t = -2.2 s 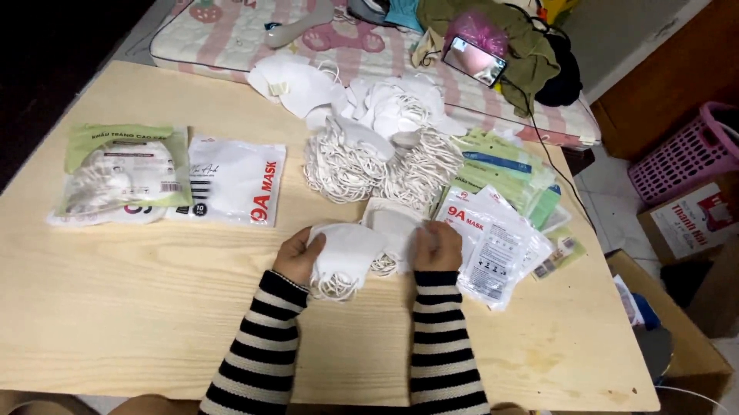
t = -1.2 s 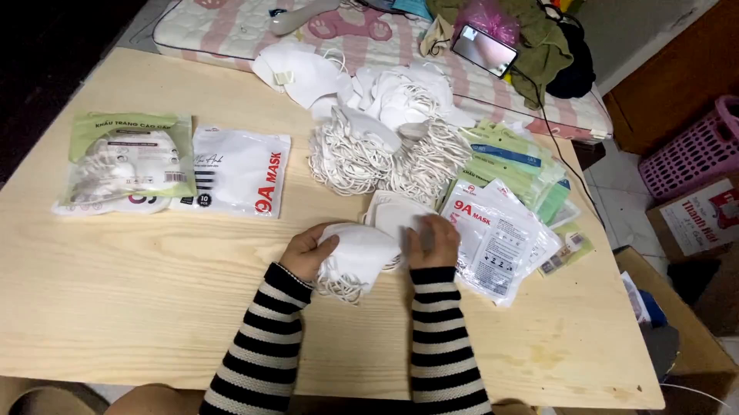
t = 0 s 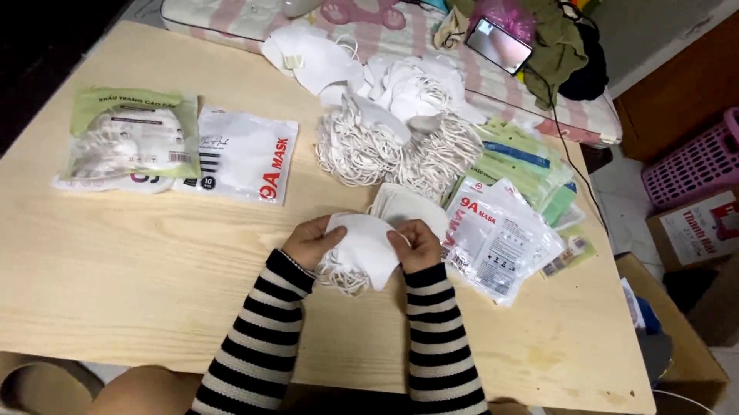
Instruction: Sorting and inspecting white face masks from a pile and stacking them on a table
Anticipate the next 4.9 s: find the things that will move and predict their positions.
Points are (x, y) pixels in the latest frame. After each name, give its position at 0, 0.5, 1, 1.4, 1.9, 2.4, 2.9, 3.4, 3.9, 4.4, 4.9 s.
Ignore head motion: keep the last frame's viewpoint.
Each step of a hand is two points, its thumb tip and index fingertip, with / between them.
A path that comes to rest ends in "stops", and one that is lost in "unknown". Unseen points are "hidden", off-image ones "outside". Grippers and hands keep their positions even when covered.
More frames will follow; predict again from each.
white face mask: (415, 211) (415, 211) (416, 221) (387, 247) (363, 253) (369, 253) (367, 249) hidden hidden hidden hidden
white face mask: hidden hidden hidden (409, 210) (409, 210) (409, 210) (418, 220) (387, 253) (365, 253) (370, 256) (365, 248)
white face mask: hidden hidden hidden hidden hidden hidden hidden (410, 208) (410, 208) (408, 213) (451, 204)
left hand: (344, 227)/(350, 219) (348, 232)/(353, 215) (343, 231)/(344, 213) (342, 223)/(345, 215) (348, 236)/(348, 213) (349, 237)/(353, 221) (343, 235)/(340, 206) (343, 230)/(342, 208) (347, 236)/(347, 214) (349, 238)/(353, 220) (340, 230)/(350, 214)
right hand: (392, 230)/(397, 231) (417, 231)/(436, 214) (437, 218)/(445, 217) (400, 235)/(409, 229) (380, 241)/(386, 234) (415, 226)/(425, 217) (444, 217)/(450, 217) (406, 230)/(413, 223) (388, 230)/(390, 227) (419, 229)/(443, 211) (471, 222)/(478, 224)

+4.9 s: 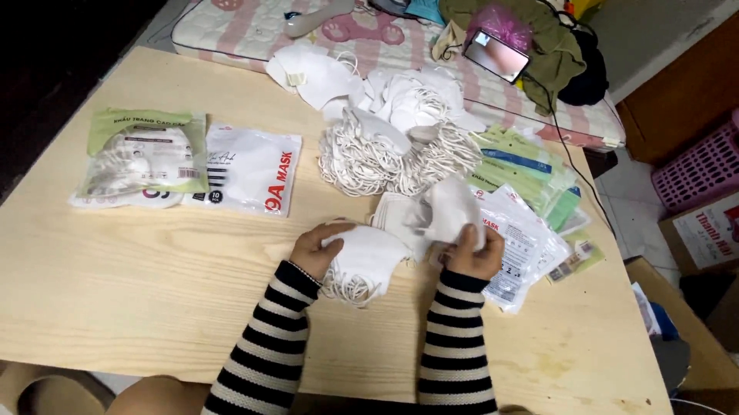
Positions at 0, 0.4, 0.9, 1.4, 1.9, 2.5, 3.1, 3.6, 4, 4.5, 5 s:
stack of white face masks: (361, 263) (359, 266) (348, 249) (346, 246) (349, 247) (351, 250) (358, 259) (363, 252) (366, 271) (346, 260) (345, 266)
white face mask: (451, 211) (373, 256) (353, 239) hidden hidden hidden hidden hidden hidden hidden hidden
left hand: (343, 239)/(353, 223) (346, 230)/(350, 230) (331, 227)/(328, 219) (305, 206)/(329, 215) (302, 210)/(328, 211) (317, 212)/(338, 215) (326, 218)/(348, 215) (349, 246)/(357, 230) (361, 260)/(364, 236) (326, 209)/(346, 219) (336, 212)/(359, 222)
right hand: (471, 228)/(479, 230) (394, 245)/(399, 240) (378, 262)/(392, 212) (361, 261)/(369, 234) (356, 270)/(367, 246) (373, 240)/(361, 241) (369, 258)/(370, 252) (394, 251)/(390, 217) (374, 267)/(379, 244) (337, 279)/(351, 246) (369, 254)/(367, 232)

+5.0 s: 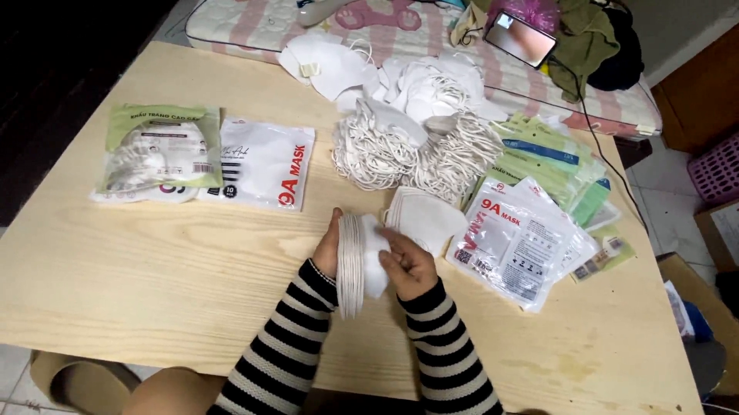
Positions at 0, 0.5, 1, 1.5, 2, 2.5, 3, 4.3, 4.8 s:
left hand: (349, 206)/(373, 217) (349, 209)/(375, 220) (348, 209)/(365, 216) stops
right hand: (382, 250)/(380, 227) (371, 267)/(373, 239) (365, 268)/(372, 239) (368, 261)/(370, 242) (380, 250)/(371, 240) (386, 248)/(379, 229) (376, 254)/(376, 230) stops

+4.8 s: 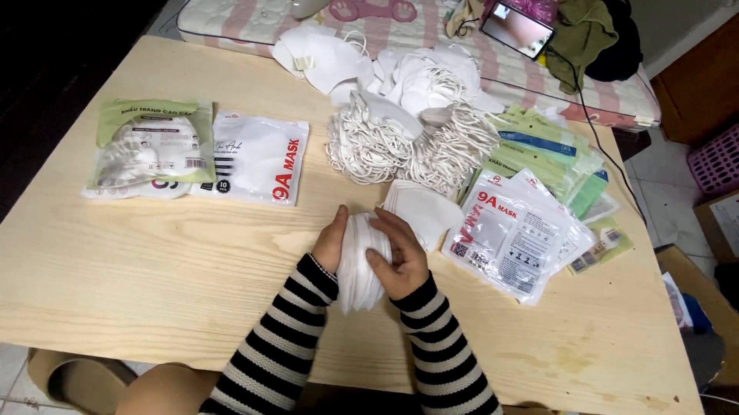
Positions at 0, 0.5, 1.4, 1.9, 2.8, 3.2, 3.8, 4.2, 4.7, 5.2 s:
stack of white face masks: (361, 261) (361, 260) (363, 229) (357, 236) (306, 223) (306, 221) (298, 228) (228, 214) (144, 210) (125, 225)
white face mask: hidden hidden hidden hidden (375, 249) (419, 217) (391, 249) stops
9A mask plastic bag: (506, 236) (506, 236) (506, 236) (506, 236) (506, 236) (506, 236) (499, 236) (494, 247) (498, 252) (467, 192)
left hand: (348, 202)/(356, 214) (347, 202)/(353, 213) (380, 240)/(379, 225) (344, 255)/(347, 226) (312, 235)/(313, 241) (314, 234)/(315, 240) (306, 244)/(299, 239) (237, 235)/(242, 237) (168, 225)/(163, 212) (148, 240)/(130, 225)
right hand: (367, 248)/(372, 222) (365, 250)/(368, 226) (385, 240)/(399, 215) (380, 252)/(383, 231) (384, 243)/(386, 236) (463, 216)/(471, 195) (505, 233)/(532, 193) (529, 219)/(536, 214) (538, 231)/(554, 213) (538, 235)/(550, 234)

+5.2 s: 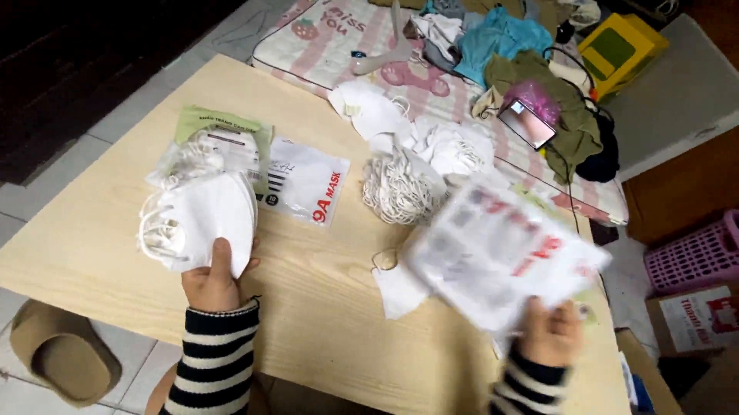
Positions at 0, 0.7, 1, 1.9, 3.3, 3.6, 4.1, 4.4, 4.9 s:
stack of white face masks: (202, 221) (326, 258) (387, 327) (429, 295) (349, 309) (320, 299) (334, 313) (344, 346) (324, 267)
9A mask plastic bag: (502, 256) (355, 292) (355, 292) (312, 285) (303, 278) (314, 300) (329, 321) (347, 350) (333, 261)
left hand: (222, 239)/(201, 221) (316, 276)/(314, 297) (375, 336)/(383, 318) (347, 324)/(347, 289) (324, 300)/(323, 280) (369, 331)/(364, 305) (402, 354)/(394, 351) (359, 318)/(347, 266) (281, 231)/(287, 239)
right hand: (534, 299)/(544, 301) (392, 304)/(391, 296) (380, 345)/(379, 323) (422, 307)/(432, 292) (346, 316)/(343, 298) (357, 309)/(347, 303) (379, 294)/(372, 286) (401, 282)/(394, 274) (355, 288)/(357, 260)

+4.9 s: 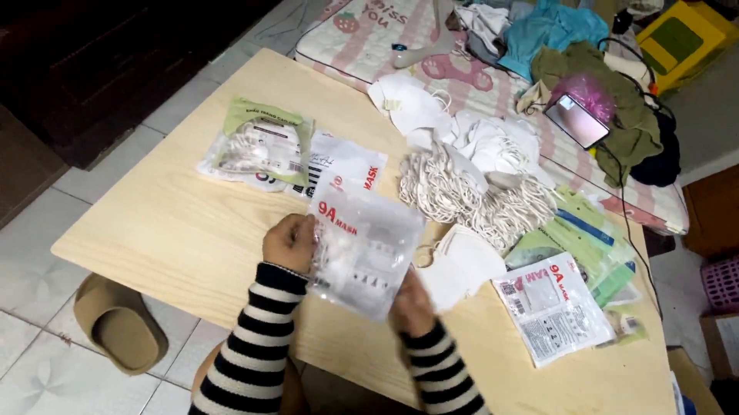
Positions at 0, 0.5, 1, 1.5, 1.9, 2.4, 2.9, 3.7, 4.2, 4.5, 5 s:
stack of white face masks: (352, 254) (345, 175) (336, 165) stops
white face mask: (445, 280) (445, 280) (445, 280) (443, 280) (455, 291) (426, 290) stops
white face mask: hidden hidden hidden hidden (480, 254) (480, 254) (462, 259) (414, 289) stops
9A mask plastic bag: (361, 248) (351, 174) (341, 164) stops
left hand: (311, 218)/(316, 226) (268, 206)/(257, 194) (291, 210)/(282, 196) (369, 244)/(371, 236) (418, 306)/(424, 267) (384, 278)/(386, 266) (382, 264)/(390, 265) (385, 264)/(394, 268) (380, 263)/(388, 264) stops
right hand: (382, 277)/(385, 249) (361, 198)/(376, 193) (403, 215)/(407, 217) (437, 280)/(461, 262) (424, 293)/(421, 286) (471, 259)/(483, 250) (468, 262)/(479, 258) (421, 277)/(424, 274) (466, 257)/(490, 248) (464, 263)/(481, 256) (466, 263)/(469, 263)

